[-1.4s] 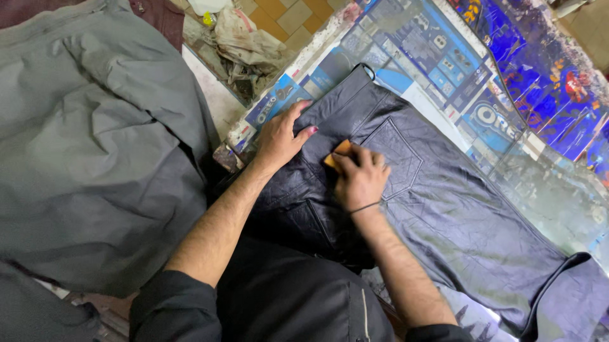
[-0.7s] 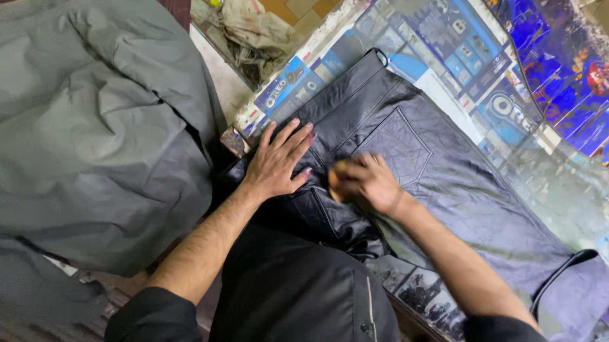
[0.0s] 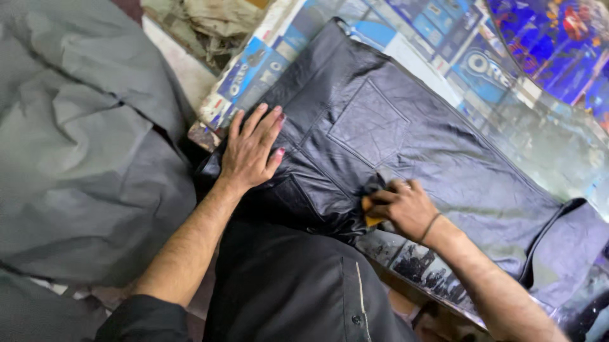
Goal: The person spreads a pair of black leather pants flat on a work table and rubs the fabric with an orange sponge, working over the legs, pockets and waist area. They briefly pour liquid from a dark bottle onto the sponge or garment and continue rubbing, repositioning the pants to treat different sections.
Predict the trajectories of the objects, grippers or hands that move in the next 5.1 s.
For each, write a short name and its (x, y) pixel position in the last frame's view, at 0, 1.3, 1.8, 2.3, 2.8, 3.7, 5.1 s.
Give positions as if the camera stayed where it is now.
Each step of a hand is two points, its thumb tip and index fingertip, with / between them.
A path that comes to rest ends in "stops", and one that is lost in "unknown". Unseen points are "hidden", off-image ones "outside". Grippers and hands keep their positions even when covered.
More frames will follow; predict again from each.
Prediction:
black leather pants: (398, 166) (398, 166) (398, 166) (398, 166) (399, 168) (400, 166) (393, 150)
orange sponge: (373, 207) (377, 169) (377, 153) (356, 155) (357, 57) (335, 55) (310, 78)
left hand: (282, 149)/(281, 116) (313, 222)/(323, 214) (268, 117)/(248, 92) (243, 89)/(245, 97) (334, 39)/(332, 12) (324, 37)/outside (294, 68)/(272, 30)
right hand: (386, 214)/(371, 208) (365, 179)/(373, 166) (356, 165)/(363, 151) (358, 172)/(358, 152) (358, 74)/(356, 56) (342, 78)/(336, 58) (316, 104)/(307, 89)

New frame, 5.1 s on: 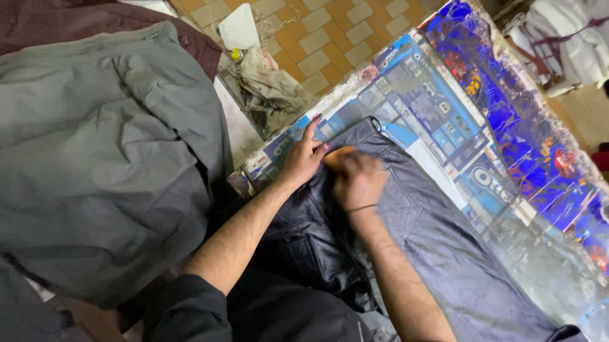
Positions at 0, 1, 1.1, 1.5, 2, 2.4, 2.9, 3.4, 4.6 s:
black leather pants: (409, 249) (409, 249) (409, 249) (409, 249) (409, 249) (409, 249) (409, 249) (409, 249) (445, 270)
orange sponge: (340, 159) (317, 205) (349, 179) (320, 154) (336, 150) (389, 121) (313, 170) (380, 126) (401, 200)
left hand: (328, 147)/(317, 115) (309, 154)/(308, 135) (300, 167)/(298, 148) (278, 186)/(271, 166) (275, 188)/(270, 171) (275, 189)/(271, 173) (269, 190)/(268, 173) (308, 163)/(313, 148) (326, 172)/(337, 141)
right hand: (340, 180)/(335, 167) (337, 212)/(326, 196) (345, 197)/(341, 181) (316, 172)/(312, 159) (345, 163)/(334, 149) (373, 139)/(371, 129) (333, 177)/(324, 163) (385, 140)/(390, 124) (391, 218)/(402, 205)

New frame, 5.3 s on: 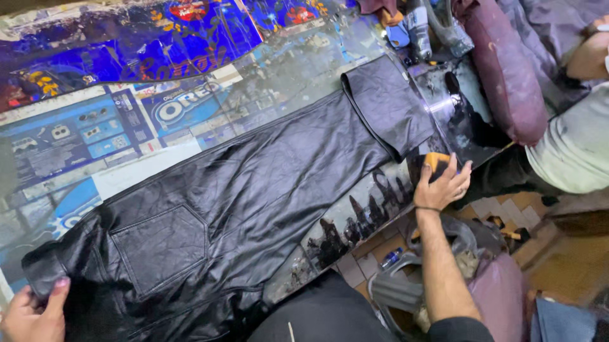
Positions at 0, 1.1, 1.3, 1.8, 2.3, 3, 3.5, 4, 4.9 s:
black leather pants: (219, 242) (167, 205) (173, 211) (179, 217) (178, 208) (171, 211) (183, 204) (190, 212) (188, 224)
left hand: (65, 273)/(58, 274) outside (1, 237)/outside (243, 278)/(250, 264) (216, 267)/(215, 260) (206, 256)/(206, 259) (200, 265)/(195, 269) (252, 268)/(247, 272) (41, 182)/(30, 188)
right hand: (418, 160)/(445, 150) (320, 81)/(324, 81) (310, 83)/(315, 82) (279, 94)/(276, 82) (271, 80)/(273, 79) (315, 67)/(317, 57) (342, 133)/(332, 137) (342, 140)/(350, 143) (353, 143)/(358, 146)

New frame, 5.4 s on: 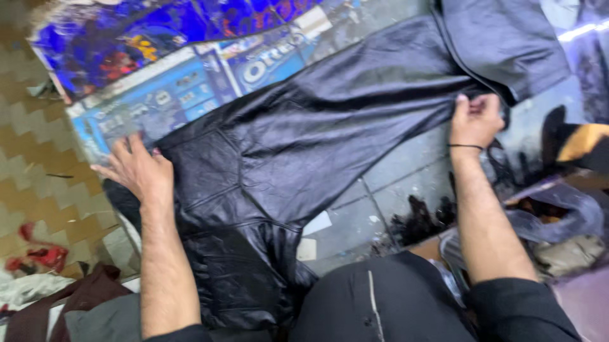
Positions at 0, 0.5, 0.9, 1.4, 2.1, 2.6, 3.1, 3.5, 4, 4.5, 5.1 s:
orange sponge: (585, 144) (585, 144) (590, 126) (385, 130) (392, 79) (418, 113) (362, 169) (395, 130) (342, 118) (363, 144) (360, 127)
left hand: (160, 149)/(144, 137) (292, 148)/(274, 116) (351, 156)/(338, 127) (353, 163)/(337, 123) (358, 165)/(333, 120) (338, 173)/(316, 130) (314, 154)/(299, 120) (311, 153)/(297, 120) (303, 147)/(296, 120) (303, 147)/(296, 119) (294, 150)/(287, 122)
right hand: (463, 95)/(473, 103) (456, 101)/(465, 107) (569, 128)/(604, 115) (402, 135)/(396, 124) (387, 94)/(383, 84) (419, 120)/(410, 114) (374, 169)/(373, 169) (397, 148)/(391, 137) (354, 131)/(341, 127) (377, 146)/(374, 146) (366, 131)/(355, 134)

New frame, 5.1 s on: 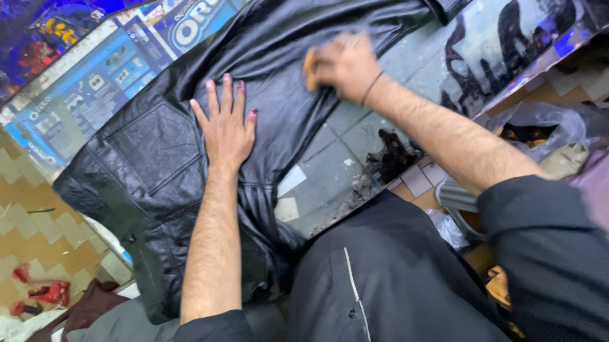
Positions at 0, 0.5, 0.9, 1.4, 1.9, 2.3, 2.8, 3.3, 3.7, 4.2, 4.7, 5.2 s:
orange sponge: (312, 68) outside outside outside outside (547, 10) (311, 93) (291, 96) (262, 120) (358, 66) (310, 118) (270, 165)
left hand: (254, 114)/(239, 85) (247, 119)/(232, 96) (242, 123)/(229, 103) (241, 120)/(225, 102) (235, 120)/(222, 102) (243, 136)/(218, 115) (244, 136)/(223, 112) (243, 130)/(228, 106) (240, 129)/(223, 105) (242, 133)/(225, 109) (242, 133)/(227, 110) (222, 135)/(204, 111)
right hand: (322, 75)/(312, 81) outside outside outside outside (531, 12)/outside (319, 113)/(303, 106) (303, 105)/(288, 94) (284, 101)/(265, 96) (359, 85)/(356, 72) (323, 126)/(309, 116) (292, 164)/(275, 165)

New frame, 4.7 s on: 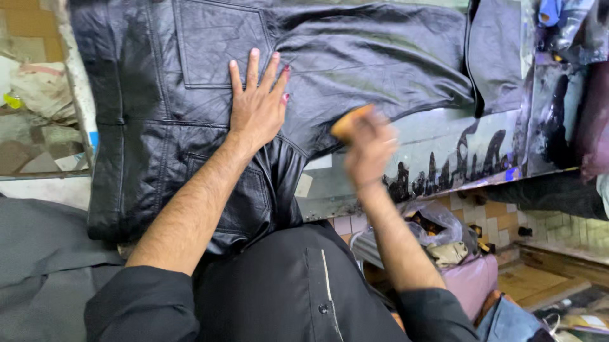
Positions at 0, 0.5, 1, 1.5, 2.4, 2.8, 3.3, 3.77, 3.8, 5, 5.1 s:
orange sponge: (352, 123) (297, 141) (275, 118) (299, 136) (311, 124) (319, 77) (345, 68) (391, 84) (383, 75) (302, 14) (322, 18)
left hand: (285, 98)/(286, 70) (268, 87)/(267, 56) (252, 79)/(253, 47) (258, 81)/(257, 50) (170, 79)/(164, 43) (227, 91)/(213, 55) (241, 67)/(225, 49) (272, 108)/(256, 65) (273, 110)/(257, 68) (187, 78)/(156, 41) (213, 77)/(187, 39)
right hand: (357, 136)/(354, 122) (316, 151)/(303, 143) (295, 124)/(281, 120) (302, 150)/(293, 133) (315, 138)/(302, 127) (301, 102)/(295, 92) (336, 82)/(343, 60) (389, 76)/(402, 57) (381, 73)/(396, 53) (287, 33)/(287, 18) (327, 36)/(319, 14)

